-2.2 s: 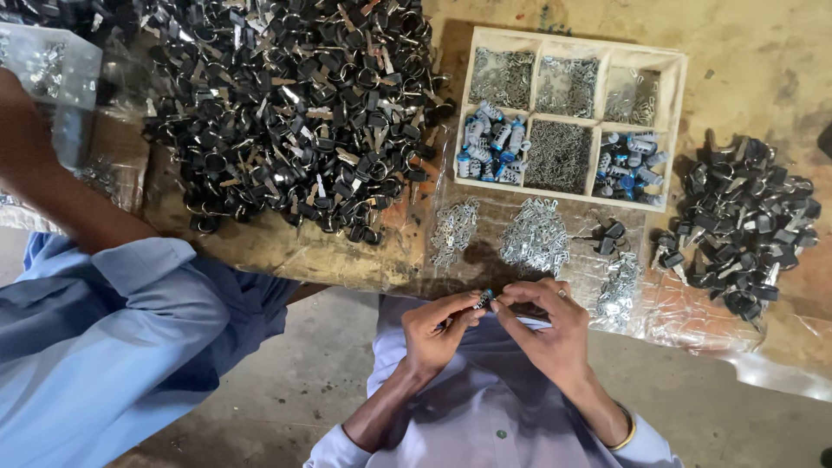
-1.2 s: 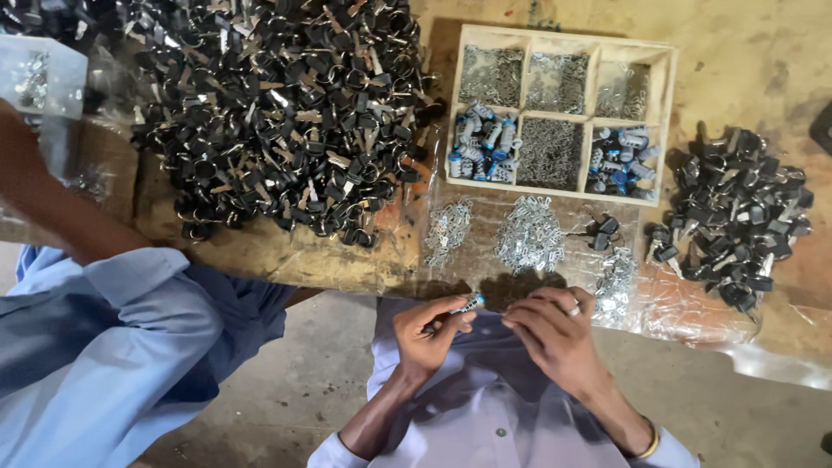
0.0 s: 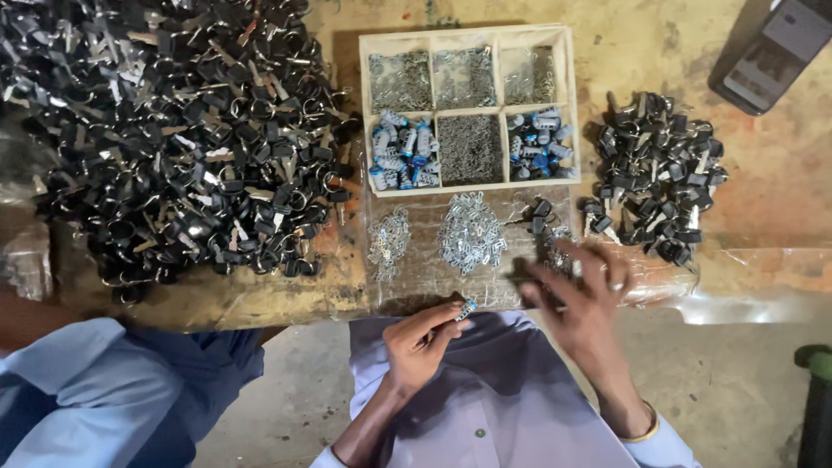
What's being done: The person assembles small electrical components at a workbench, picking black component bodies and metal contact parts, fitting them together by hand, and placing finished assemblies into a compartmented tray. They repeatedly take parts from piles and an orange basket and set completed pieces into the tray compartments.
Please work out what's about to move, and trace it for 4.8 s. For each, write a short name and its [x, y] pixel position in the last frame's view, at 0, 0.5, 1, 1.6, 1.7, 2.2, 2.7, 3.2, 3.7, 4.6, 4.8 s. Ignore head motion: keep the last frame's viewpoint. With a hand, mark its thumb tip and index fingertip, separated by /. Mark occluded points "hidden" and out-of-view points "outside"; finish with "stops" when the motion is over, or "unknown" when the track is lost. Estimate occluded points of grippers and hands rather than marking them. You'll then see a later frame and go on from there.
blue-tipped metal lock cylinder: [465, 309] [458, 305] [462, 302] [464, 301] [464, 301] [464, 301] [443, 303] [457, 306] [459, 304] [475, 315] [465, 306]
left hand: [457, 322]/[455, 308] [451, 318]/[445, 305] [455, 314]/[452, 297] [452, 315]/[451, 299] [450, 315]/[451, 301] [454, 316]/[451, 303] [433, 314]/[432, 301] [447, 319]/[445, 305] [454, 317]/[450, 300] [460, 325]/[461, 314] [455, 319]/[454, 305]
right hand: [521, 292]/[532, 270] [501, 337]/[501, 330] [478, 309]/[486, 294] [474, 316]/[482, 297] [473, 314]/[480, 301] [475, 313]/[482, 297] [476, 317]/[473, 296] [481, 317]/[484, 295] [484, 311]/[478, 300] [525, 297]/[529, 286] [529, 290]/[542, 271]

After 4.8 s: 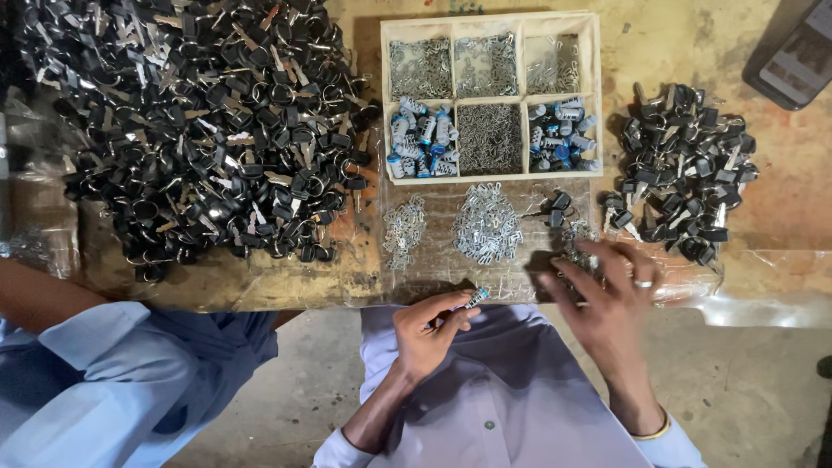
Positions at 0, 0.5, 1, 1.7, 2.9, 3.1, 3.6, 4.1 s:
right hand: [543, 284]/[557, 265] [526, 311]/[541, 275] [525, 325]/[519, 313] [553, 284]/[551, 273] [497, 297]/[497, 268] [495, 302]/[494, 281] [496, 299]/[494, 284] [554, 227]/[558, 211]

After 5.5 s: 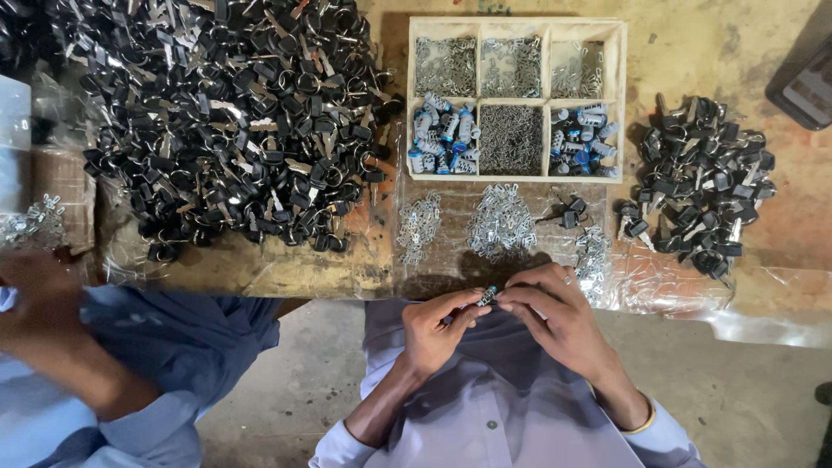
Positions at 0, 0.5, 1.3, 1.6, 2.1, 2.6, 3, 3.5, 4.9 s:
blue-tipped metal lock cylinder: [487, 296] [488, 295] [485, 294] [447, 293] [423, 288] [429, 287] [438, 286] [410, 287] [435, 283]
left hand: [476, 306]/[478, 291] [475, 307]/[477, 289] [472, 306]/[471, 295] [443, 305]/[435, 297] [418, 299]/[410, 289] [425, 299]/[416, 288] [436, 298]/[429, 286] [412, 298]/[401, 286] [432, 296]/[424, 283]
right hand: [509, 308]/[504, 295] [516, 307]/[517, 297] [490, 311]/[496, 303] [458, 309]/[452, 295] [444, 307]/[442, 286] [459, 306]/[455, 298] [449, 299]/[453, 290] [444, 293]/[429, 271] [459, 294]/[455, 286]

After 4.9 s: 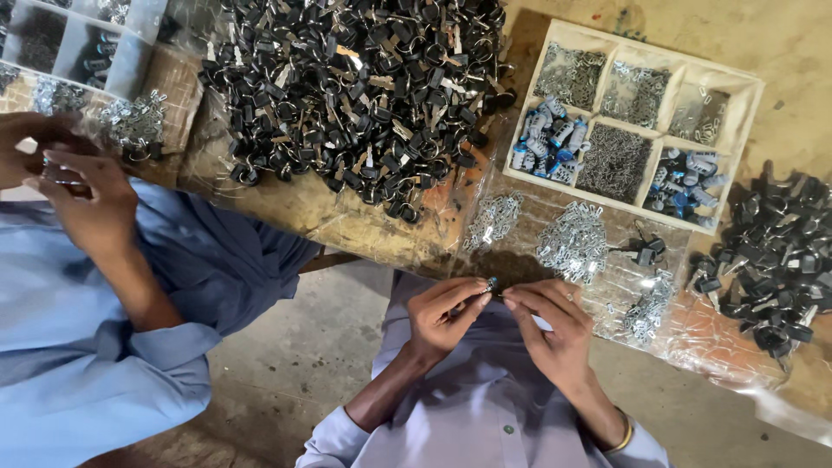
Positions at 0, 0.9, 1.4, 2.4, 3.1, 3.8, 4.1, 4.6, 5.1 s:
blue-tipped metal lock cylinder: [490, 285] [511, 326] [527, 315] [525, 317] [520, 315] [495, 305] [520, 324] hidden hidden
black-headed keys on a ring: [646, 248] [646, 248] [646, 248] [582, 326] [582, 314] [556, 321] [570, 335] [817, 271] [781, 293]
left hand: [483, 297]/[480, 282] [510, 333]/[507, 319] [519, 324]/[528, 313] [525, 319]/[525, 309] [512, 311]/[518, 304] [493, 302]/[500, 293] [517, 327]/[517, 312] [513, 333]/[522, 324] [572, 215]/[575, 204]
right hand: [512, 303]/[512, 293] [526, 341]/[522, 325] [528, 325]/[534, 300] [568, 327]/[566, 312] [561, 314]/[567, 301] [528, 316]/[532, 302] [535, 339]/[537, 325] [782, 267]/[807, 245] [772, 295]/[780, 281]

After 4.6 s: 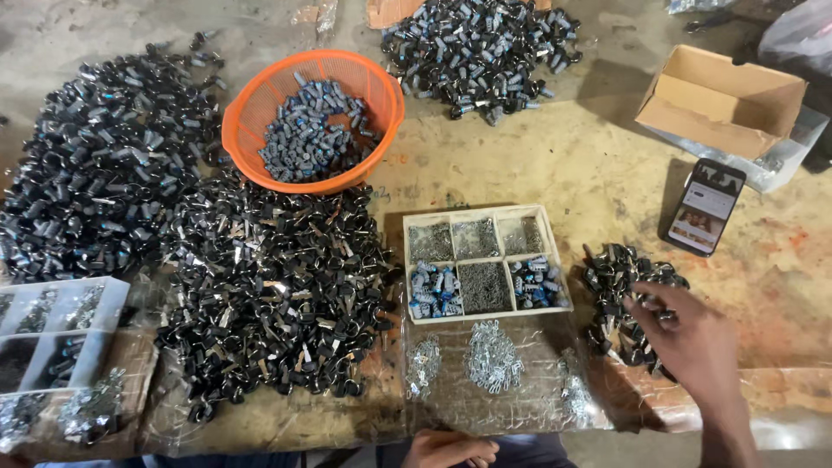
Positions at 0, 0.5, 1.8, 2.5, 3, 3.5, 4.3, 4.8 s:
black-headed keys on a ring: [646, 304] [647, 328] [565, 328] [542, 332] [542, 332] [542, 332] [542, 332] hidden
blue-tipped metal lock cylinder: hidden hidden [522, 284] [464, 286] [466, 285] [468, 284] [472, 289] [476, 293]
left hand: [484, 459]/[490, 446] [469, 332]/[469, 324] [528, 294]/[518, 280] [466, 295]/[462, 276] [466, 297]/[463, 278] [466, 297]/[461, 277] [468, 300]/[465, 281] [472, 306]/[469, 286]
right hand: [634, 309]/[637, 288] [651, 331]/[648, 318] [557, 332]/[555, 321] [496, 288]/[497, 280] [492, 301]/[484, 286] [506, 287]/[502, 277] [534, 273]/[528, 261] [495, 304]/[498, 296]

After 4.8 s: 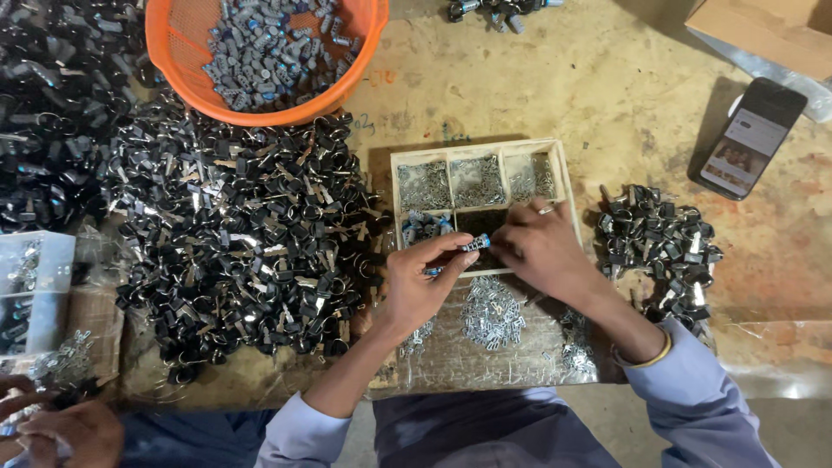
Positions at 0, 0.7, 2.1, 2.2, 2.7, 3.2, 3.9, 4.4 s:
right hand: [495, 252]/[499, 243] [492, 243]/[483, 240] [490, 252]/[480, 242] [491, 254]/[479, 242] [499, 251]/[497, 236] [494, 240]/[506, 230] [487, 252]/[480, 244] [488, 257]/[480, 244]

